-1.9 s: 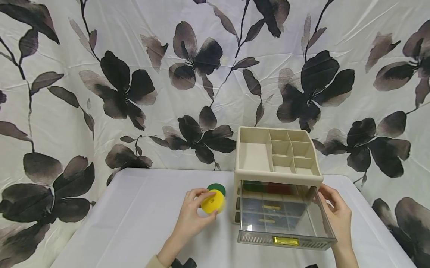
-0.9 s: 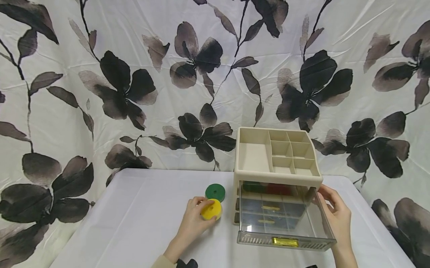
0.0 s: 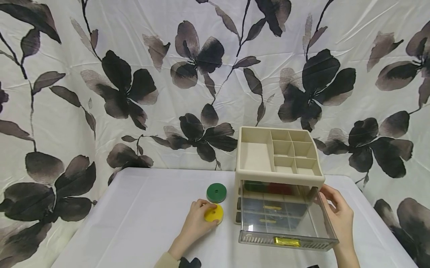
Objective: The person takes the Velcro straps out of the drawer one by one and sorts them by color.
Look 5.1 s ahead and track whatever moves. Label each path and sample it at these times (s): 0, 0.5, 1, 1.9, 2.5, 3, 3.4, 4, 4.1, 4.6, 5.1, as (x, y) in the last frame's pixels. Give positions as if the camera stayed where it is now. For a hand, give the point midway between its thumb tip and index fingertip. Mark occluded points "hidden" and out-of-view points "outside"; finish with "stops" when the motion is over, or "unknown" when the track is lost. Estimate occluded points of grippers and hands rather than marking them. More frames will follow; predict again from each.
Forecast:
left hand: (211, 213) (212, 214) (208, 212) (212, 211) (218, 220) (234, 244) outside outside outside (284, 256) (283, 250)

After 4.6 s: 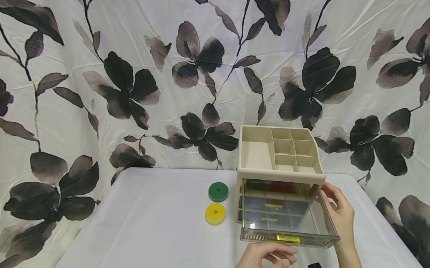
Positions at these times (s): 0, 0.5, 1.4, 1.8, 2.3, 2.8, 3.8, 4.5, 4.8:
clear plastic drawer with gold handle: (286, 214) (285, 214) (285, 211) (285, 209) (283, 205) (282, 200) (279, 193) (279, 190) (279, 189)
left hand: (285, 252) (284, 246) (284, 235) (284, 230) (281, 223) (279, 211) (277, 197) (275, 191) (275, 190)

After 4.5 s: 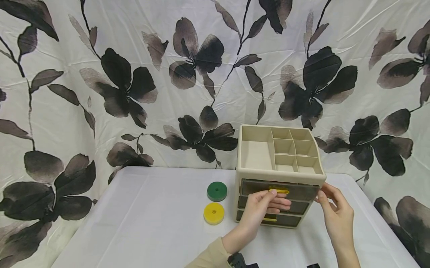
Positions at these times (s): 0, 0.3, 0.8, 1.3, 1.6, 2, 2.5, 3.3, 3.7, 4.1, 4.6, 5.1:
left hand: (275, 192) (275, 190) (275, 189) (276, 199) (275, 206) (273, 210) (271, 208) (270, 203) (269, 202) (269, 203) (270, 206) (270, 210)

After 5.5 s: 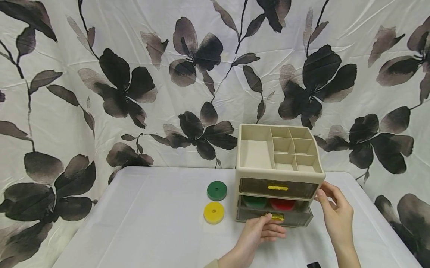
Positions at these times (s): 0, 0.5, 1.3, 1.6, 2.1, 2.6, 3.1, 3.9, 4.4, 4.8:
clear plastic drawer with gold handle: (274, 211) (275, 216) (277, 223) (277, 224) stops
left hand: (270, 216) (272, 227) (271, 245) (272, 249) (274, 254) (273, 255) (271, 256) (268, 256) (270, 234) (271, 218)

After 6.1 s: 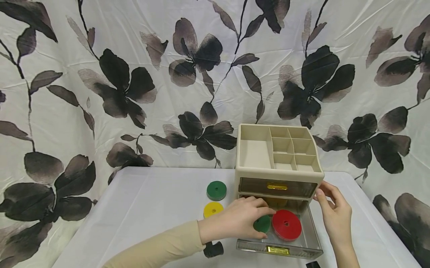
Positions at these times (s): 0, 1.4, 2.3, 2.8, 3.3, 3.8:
green Velcro strap roll: (260, 223) (260, 223) (263, 224) (265, 224) (264, 222) (252, 216)
left hand: (264, 224) (259, 226) (262, 224) (264, 225) (266, 224) (254, 217)

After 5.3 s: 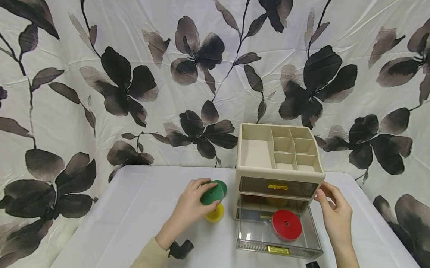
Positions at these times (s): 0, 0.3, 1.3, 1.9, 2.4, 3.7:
green Velcro strap roll: (212, 195) (208, 193) (199, 185) stops
left hand: (212, 192) (207, 190) (197, 184) stops

